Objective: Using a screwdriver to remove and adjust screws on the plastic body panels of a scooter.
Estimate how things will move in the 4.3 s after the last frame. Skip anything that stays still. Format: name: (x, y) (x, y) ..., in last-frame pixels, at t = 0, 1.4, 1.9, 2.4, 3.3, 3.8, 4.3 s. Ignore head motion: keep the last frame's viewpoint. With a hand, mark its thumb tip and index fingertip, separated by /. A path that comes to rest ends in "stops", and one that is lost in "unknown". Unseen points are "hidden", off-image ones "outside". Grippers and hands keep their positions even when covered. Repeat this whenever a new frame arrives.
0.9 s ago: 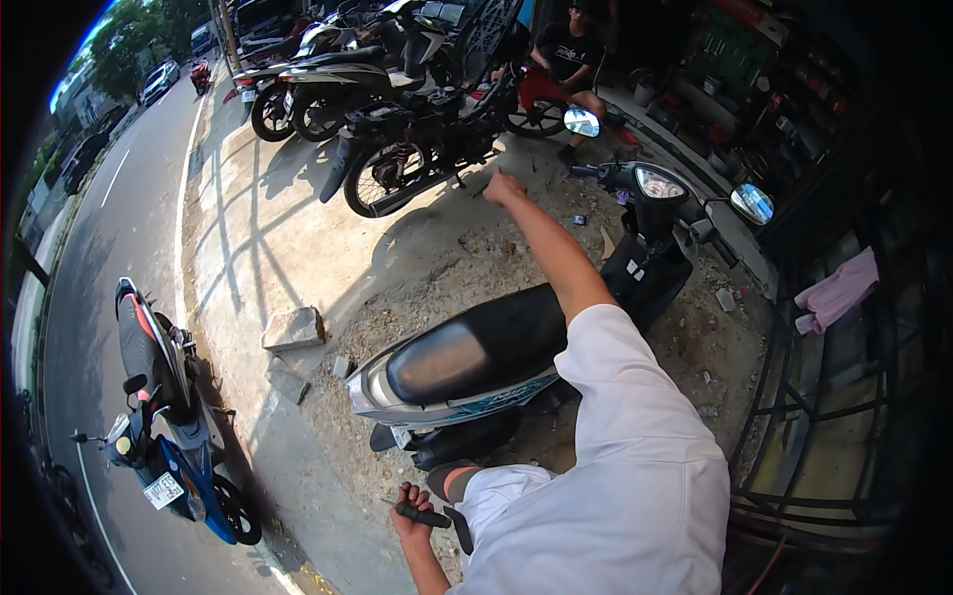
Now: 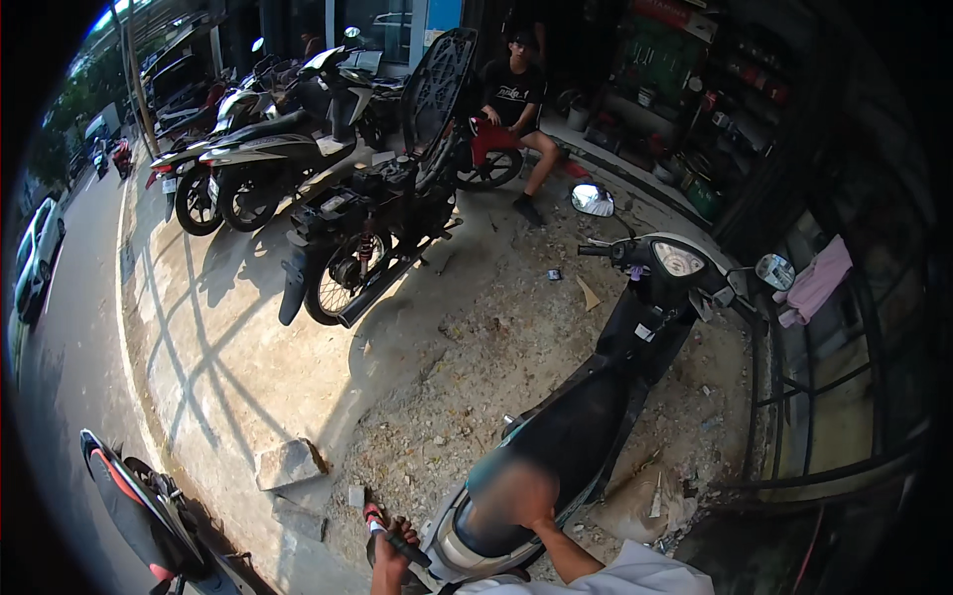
black-handled screwdriver: (407, 549) (391, 425) (473, 334) (466, 283) (471, 282) (473, 238) (485, 170)
left hand: (393, 519)/(399, 523) (416, 416)/(414, 420) (498, 328)/(490, 330) (488, 274)/(488, 280) (472, 253)/(478, 271) (469, 227)/(477, 230) (480, 165)/(485, 172)
right hand: (511, 498)/(512, 478) (417, 406)/(409, 409) (492, 330)/(486, 329) (585, 329)/(581, 321) (483, 278)/(473, 296) (470, 239)/(475, 247) (487, 167)/(487, 173)

